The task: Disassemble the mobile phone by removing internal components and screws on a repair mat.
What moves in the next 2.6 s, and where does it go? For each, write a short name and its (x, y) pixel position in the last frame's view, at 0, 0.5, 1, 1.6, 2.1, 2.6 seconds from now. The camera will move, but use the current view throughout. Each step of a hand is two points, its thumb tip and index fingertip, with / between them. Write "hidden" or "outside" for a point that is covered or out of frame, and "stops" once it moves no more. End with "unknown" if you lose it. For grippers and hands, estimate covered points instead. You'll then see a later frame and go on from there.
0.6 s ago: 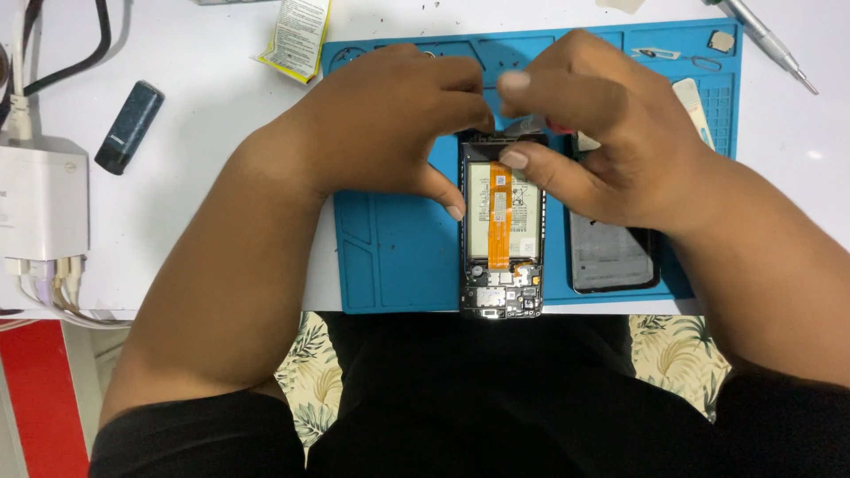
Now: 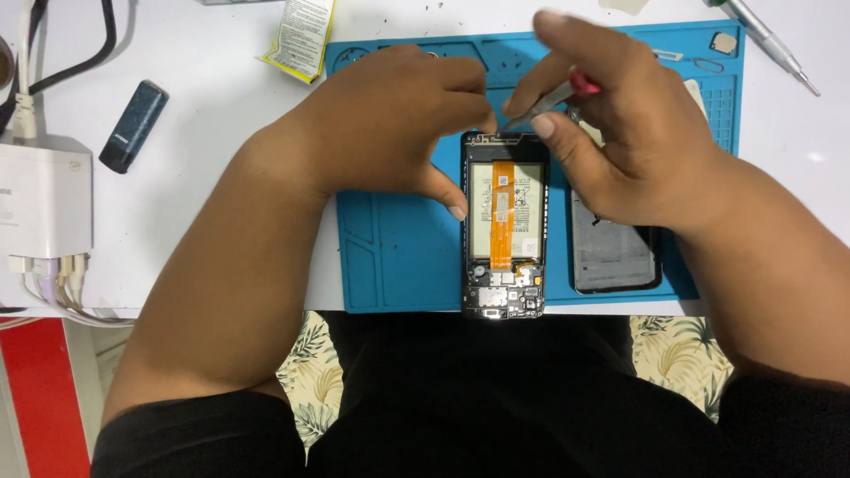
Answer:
silver precision screwdriver with red cap: (552, 98) (613, 42) (622, 44) (622, 42) (577, 100) (562, 114)
left hand: (462, 221)/(484, 129) (493, 130)/(495, 135) (501, 108)/(495, 115) (511, 124)/(493, 128) (524, 86)/(510, 99) (535, 111)/(518, 124)
right hand: (545, 117)/(550, 24) (623, 31)/outside (627, 33)/outside (620, 34)/outside (522, 118)/(560, 106) (553, 111)/(558, 99)

